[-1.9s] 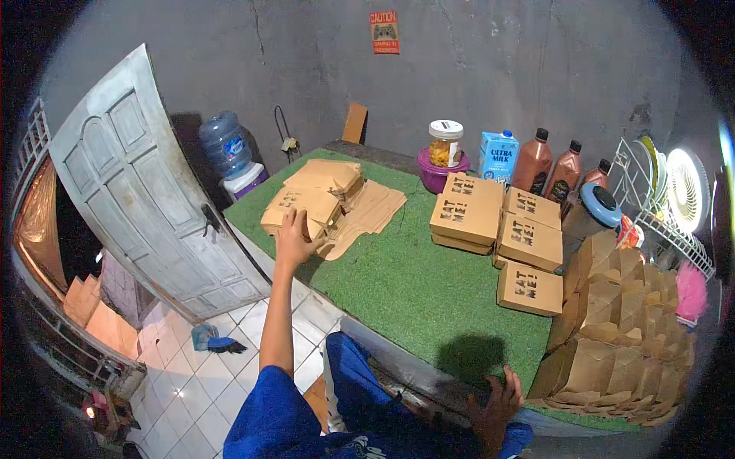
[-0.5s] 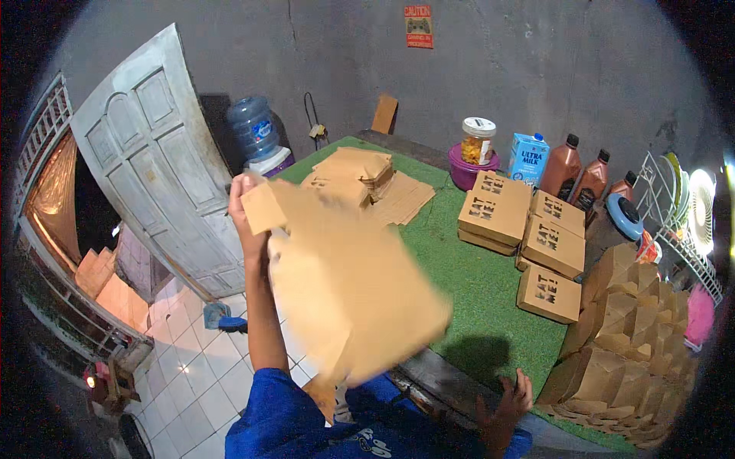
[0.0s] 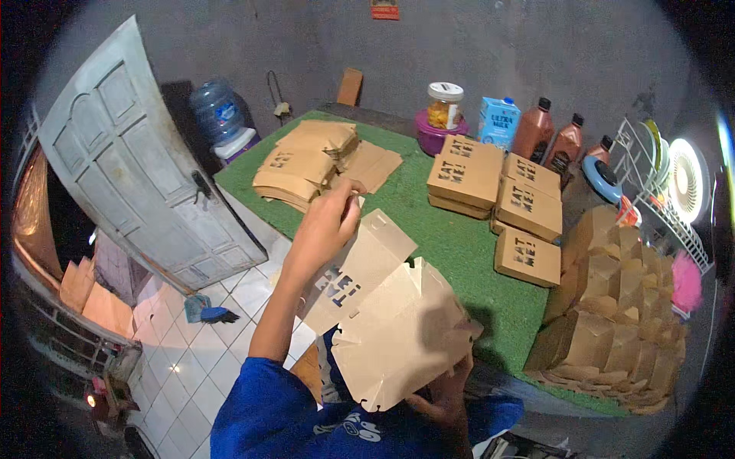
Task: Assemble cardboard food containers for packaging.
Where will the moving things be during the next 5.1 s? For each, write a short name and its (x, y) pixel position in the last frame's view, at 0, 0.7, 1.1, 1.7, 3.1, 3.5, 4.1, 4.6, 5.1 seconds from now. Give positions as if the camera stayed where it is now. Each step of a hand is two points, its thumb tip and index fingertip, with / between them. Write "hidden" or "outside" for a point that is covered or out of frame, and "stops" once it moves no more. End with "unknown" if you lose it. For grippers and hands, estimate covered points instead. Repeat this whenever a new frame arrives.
brown cardboard food box: (379, 304) (381, 307) (392, 313) (457, 256) (451, 282) (470, 303) (443, 305) (446, 300) (441, 297)
left hand: (357, 203)/(360, 195) (388, 211)/(390, 204) (398, 225)/(398, 203) (440, 365)/(449, 332) (425, 340)/(439, 309) (417, 372)/(442, 339) (424, 356)/(446, 322) (425, 357)/(449, 323) (432, 354)/(455, 310)
right hand: (397, 403)/(435, 346) (427, 365)/(433, 349) (456, 350)/(455, 345) (422, 364)/(436, 364) (423, 350)/(445, 335) (441, 365)/(483, 312) (455, 348)/(463, 330) (451, 345)/(462, 328) (423, 357)/(460, 322)

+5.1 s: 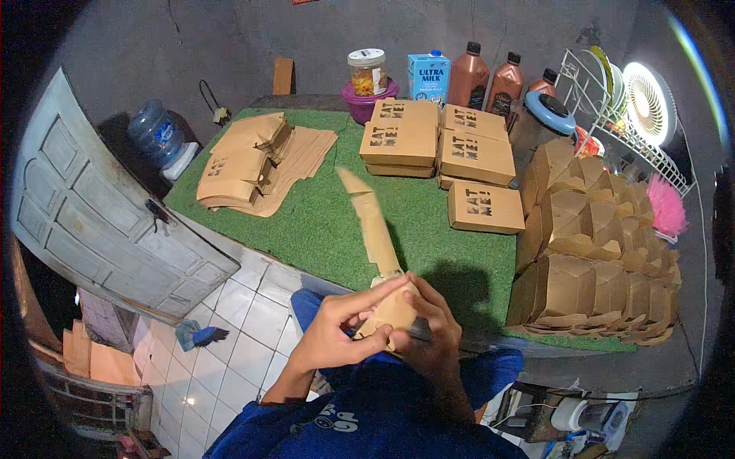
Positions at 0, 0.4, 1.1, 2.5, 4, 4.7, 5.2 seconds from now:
brown cardboard food box: (385, 270) (391, 270) (396, 261) (451, 141) (451, 152) stops
left hand: (391, 331)/(403, 281) (384, 391)/(396, 287) (360, 286)/(356, 255) (446, 148)/(450, 83) (445, 165)/(450, 91) (446, 179)/(448, 91) (436, 188)/(440, 98)
right hand: (384, 336)/(411, 293) (416, 351)/(453, 271) (417, 272)/(456, 220) (492, 112)/(490, 80) (473, 121)/(494, 96) (497, 122)/(508, 120) (491, 123)/(504, 122)

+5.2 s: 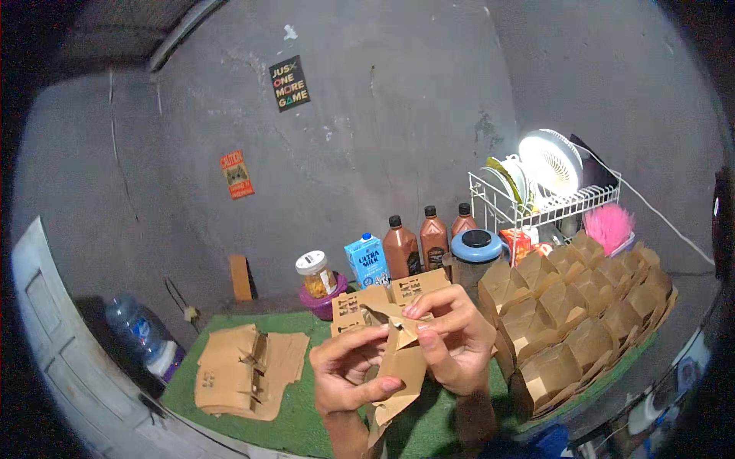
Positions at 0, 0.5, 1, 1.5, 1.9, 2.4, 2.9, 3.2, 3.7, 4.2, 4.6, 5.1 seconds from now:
brown cardboard food box: (400, 361) (401, 359) (422, 380) (409, 363) (402, 368) (406, 354) (375, 330) (381, 323) (378, 324) (379, 335) (374, 346) (380, 310)
left hand: (399, 389)/(379, 327) (410, 378)/(393, 321) (431, 381)/(424, 316) (406, 387)/(387, 331) (383, 383)/(372, 330) (409, 367)/(386, 318) (357, 324)/(326, 293) (362, 341)/(351, 306) (383, 346)/(384, 319) (395, 356)/(396, 317) (404, 363)/(398, 323) (391, 325)/(385, 311)
right hand: (419, 334)/(427, 328) (424, 327)/(437, 312) (463, 313)/(468, 301) (421, 338)/(429, 323) (415, 348)/(424, 332) (414, 335)/(424, 321) (398, 376)/(381, 350) (396, 362)/(396, 342) (396, 348)/(410, 329) (410, 344)/(418, 329) (420, 344)/(433, 324) (412, 324)/(417, 313)

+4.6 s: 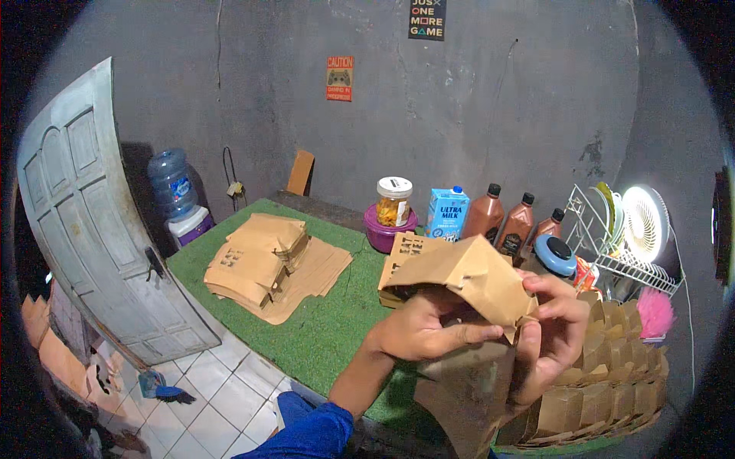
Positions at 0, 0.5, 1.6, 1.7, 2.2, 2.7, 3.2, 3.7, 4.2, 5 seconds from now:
brown cardboard food box: (471, 304) (487, 268) (492, 269) (493, 269) (490, 243) (474, 257) (511, 212) (519, 221) (535, 219) (502, 212)
left hand: (489, 336)/(505, 290) (489, 289)/(490, 271) (487, 293)/(487, 254) (484, 294)/(486, 255) (471, 277)/(475, 253) (471, 273)/(465, 241) (475, 296)/(485, 285) (483, 297)/(495, 286) (437, 263)/(440, 258) (420, 220)/(425, 237)
right hand: (526, 323)/(541, 309) (508, 297)/(521, 290) (509, 294)/(519, 287) (506, 300)/(519, 287) (488, 278)/(523, 252) (515, 269)/(538, 242) (578, 277)/(591, 234) (542, 310)/(570, 252) (609, 306)/(586, 267) (569, 318)/(565, 244)

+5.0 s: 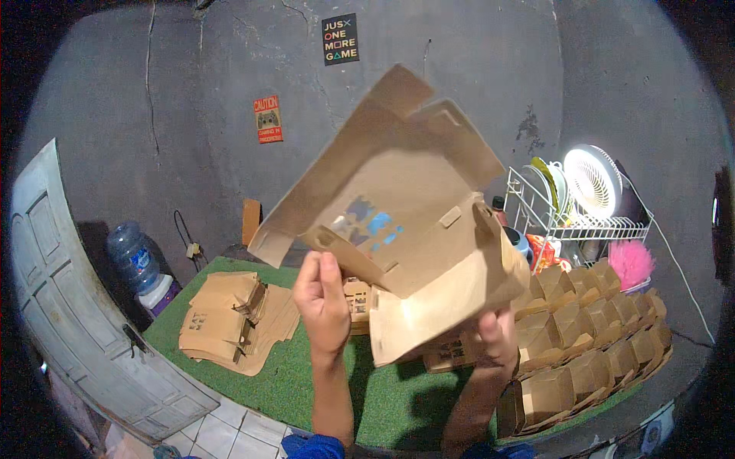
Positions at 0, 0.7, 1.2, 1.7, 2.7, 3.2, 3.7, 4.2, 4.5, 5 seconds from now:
brown cardboard food box: (408, 229) (405, 299) (399, 302) (397, 330) (389, 312) (389, 313) (398, 305) (410, 255) (417, 257) (354, 226)
left hand: (331, 258)/(343, 271) (352, 268)/(358, 269) (348, 267)/(334, 238) (321, 276)/(321, 261) (338, 274)/(310, 242) (338, 272)/(311, 241) (374, 292)/(375, 259) (425, 314)/(413, 267) (449, 346)/(439, 297) (398, 296)/(367, 233)
right hand: (501, 319)/(493, 238) (460, 273)/(460, 268) (444, 283)/(483, 225) (477, 281)/(473, 271) (462, 281)/(476, 241) (464, 284)/(471, 262) (473, 273)/(489, 248) (470, 263)/(470, 257) (468, 262)/(469, 259) (398, 328)/(417, 270)

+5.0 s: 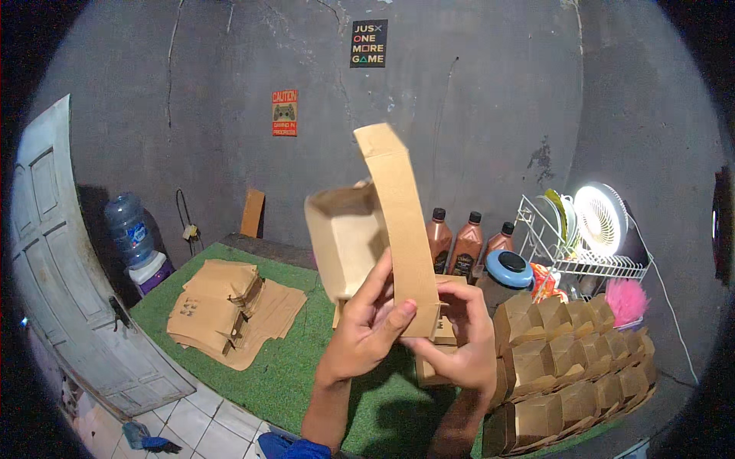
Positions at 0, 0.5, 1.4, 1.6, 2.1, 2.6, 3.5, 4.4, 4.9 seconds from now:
brown cardboard food box: (379, 235) (377, 263) (416, 307) (423, 307) (414, 304) (407, 299) (397, 300) (379, 289) (366, 302)
left hand: (417, 312)/(391, 244) (412, 307)/(392, 250) (377, 284)/(398, 290) (406, 291)/(407, 282) (430, 325)/(423, 312) (426, 319)/(415, 299) (426, 312)/(419, 289) (419, 307)/(413, 284) (420, 292)/(420, 283)
right hand: (410, 342)/(436, 288) (439, 319)/(445, 308) (434, 316)/(447, 317) (442, 310)/(454, 313) (451, 310)/(463, 310) (439, 313)/(453, 303) (453, 307)/(460, 294) (434, 319)/(437, 290) (433, 293)/(441, 286)

